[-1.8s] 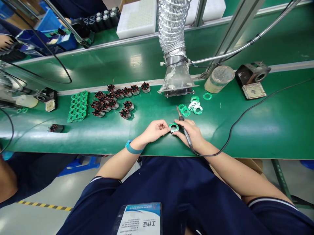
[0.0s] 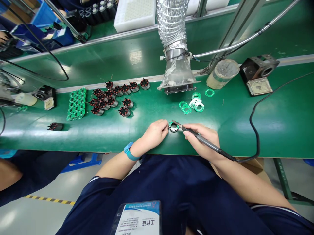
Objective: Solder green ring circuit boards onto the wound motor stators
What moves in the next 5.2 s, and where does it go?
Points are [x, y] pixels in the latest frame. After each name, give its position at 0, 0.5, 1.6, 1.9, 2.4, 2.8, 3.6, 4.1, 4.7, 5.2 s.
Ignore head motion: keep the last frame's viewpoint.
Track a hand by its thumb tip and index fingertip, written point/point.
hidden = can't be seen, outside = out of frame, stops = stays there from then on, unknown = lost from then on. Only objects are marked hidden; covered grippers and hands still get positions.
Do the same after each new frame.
soldering iron: [202, 140] [191, 131] [186, 131] [185, 132] [182, 124] [180, 133] [187, 135] [196, 136] stops
left hand: [167, 128]/[167, 132] [167, 128]/[167, 131] [166, 127]/[168, 129] [170, 133]/[171, 123] [167, 123]/[165, 125] [172, 123]/[165, 125] [167, 122]/[165, 124] [165, 124]/[165, 127] stops
right hand: [185, 132]/[183, 127] [180, 128]/[176, 122] [172, 130]/[171, 122] [172, 129]/[173, 121] [171, 127]/[172, 117] [172, 131]/[167, 124] [179, 138]/[179, 118] [179, 130]/[177, 125] [177, 128]/[174, 124] [177, 129]/[174, 125]

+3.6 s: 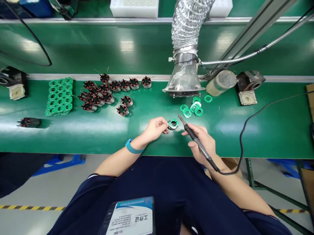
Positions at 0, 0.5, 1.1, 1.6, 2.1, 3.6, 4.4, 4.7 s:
soldering iron: [196, 140] [202, 141] [201, 140] [200, 140] [209, 133] [200, 138] [200, 132] [189, 131]
right hand: [189, 143]/[188, 124] [186, 134]/[183, 129] [184, 132]/[181, 128] [184, 134]/[181, 129] [195, 127]/[194, 116] [184, 133]/[180, 128] [187, 129]/[184, 119] [177, 129]/[174, 121]

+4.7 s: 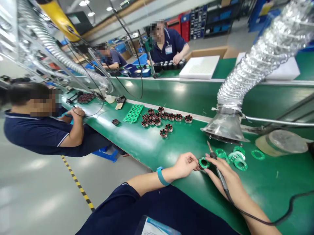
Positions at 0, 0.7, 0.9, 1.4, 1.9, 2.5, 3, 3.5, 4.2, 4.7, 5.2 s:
soldering iron: [221, 176] [218, 173] [217, 173] [216, 172] [249, 175] [250, 178] [223, 177] [224, 175] [244, 200] [243, 203] [241, 202]
wound stator with green ring board: [204, 163] [202, 166] [203, 166] [212, 166] [199, 127] [197, 121] [195, 116] stops
wound motor stator: [188, 119] [188, 119] [188, 119] [188, 119] [188, 119] [188, 119] [191, 139] [192, 153] [199, 160] [202, 161] [202, 161]
green ring circuit board: hidden hidden hidden hidden hidden hidden [221, 172] [219, 170] [235, 172] stops
left hand: [201, 163]/[197, 162] [198, 163]/[196, 164] [197, 162]/[196, 162] [202, 170]/[199, 160] [193, 130]/[186, 117] [191, 103]/[186, 101] [192, 142]/[196, 137] [195, 162]/[194, 149] [201, 171]/[204, 160] [204, 172]/[208, 160] [204, 172]/[207, 160]
right hand: [206, 167]/[205, 158] [203, 168]/[203, 160] [203, 167]/[203, 159] [203, 169]/[207, 159] [239, 168]/[242, 160] [236, 169]/[239, 163] [213, 173]/[216, 166] [215, 172]/[215, 164] [228, 188]/[234, 176] [228, 186]/[225, 180] [226, 186]/[223, 179]

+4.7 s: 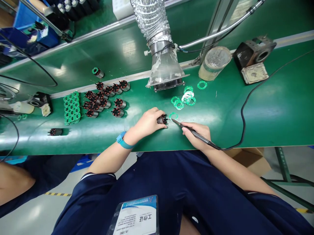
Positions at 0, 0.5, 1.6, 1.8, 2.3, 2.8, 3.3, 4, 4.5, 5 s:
soldering iron: [195, 134] [194, 134] [197, 129] [199, 128] [187, 121] [178, 125] [177, 125] [180, 121] [181, 123] [179, 121]
wound motor stator: [162, 119] [162, 120] [162, 120] [166, 121] [166, 124] [166, 124] [165, 124] [168, 123] stops
green ring circuit board: [174, 117] [174, 117] [174, 117] [174, 117] [162, 125] [158, 126] [157, 125] [161, 124] [163, 125] [164, 123]
left hand: [166, 128]/[166, 116] [166, 128]/[165, 116] [168, 127]/[166, 116] [172, 128]/[168, 116] [171, 131]/[169, 118] [172, 128]/[166, 120] [172, 128]/[166, 119] [173, 128]/[168, 118] [160, 124]/[160, 126] [162, 116]/[162, 116]
right hand: [183, 128]/[181, 124] [182, 128]/[179, 125] [188, 127]/[192, 113] [188, 124]/[188, 117] [176, 120]/[177, 114] [167, 129]/[165, 123] [168, 128]/[166, 124] [169, 128]/[169, 118] [168, 130]/[171, 118] [168, 128]/[167, 118]

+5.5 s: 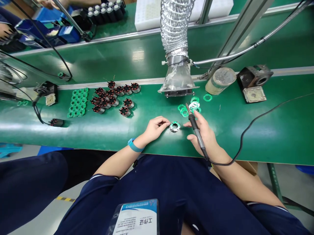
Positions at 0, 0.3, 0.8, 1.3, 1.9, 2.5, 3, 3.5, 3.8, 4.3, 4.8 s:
soldering iron: [197, 133] [202, 141] [201, 141] [200, 140] [188, 130] [187, 129] [187, 130] [187, 130] [186, 131] [181, 137] [198, 143]
green ring circuit board: [175, 126] [174, 126] [174, 126] [174, 126] [174, 126] [175, 126] [176, 126] [173, 127] [173, 128] [168, 131] [170, 128]
left hand: [170, 124]/[170, 125] [169, 125]/[170, 127] [169, 125]/[170, 126] [169, 125]/[170, 126] [169, 125]/[170, 127] [173, 125]/[167, 126] [169, 123]/[170, 125] [166, 130]/[174, 124] [171, 130]/[169, 131] stops
right hand: [187, 138]/[195, 111] [186, 135]/[186, 128] [184, 134]/[183, 129] [184, 134]/[183, 128] [177, 130]/[174, 121] [176, 131]/[173, 122] [175, 130]/[174, 122] [173, 132]/[175, 122] [173, 133]/[175, 123] [172, 140]/[169, 131] [185, 140]/[180, 132]

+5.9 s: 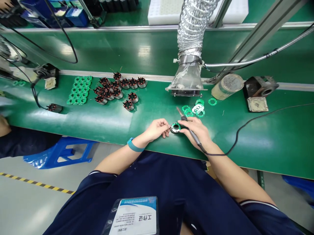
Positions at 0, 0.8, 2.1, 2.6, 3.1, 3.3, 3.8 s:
soldering iron: [192, 133] [186, 131] [183, 138] [196, 138] [197, 143] [197, 143] [201, 135]
right hand: [179, 130]/[178, 122] [174, 130]/[175, 123] [172, 139]/[171, 129] [187, 143]/[187, 119] [182, 136]/[178, 131] [181, 135]/[178, 130] [185, 129]/[184, 118]

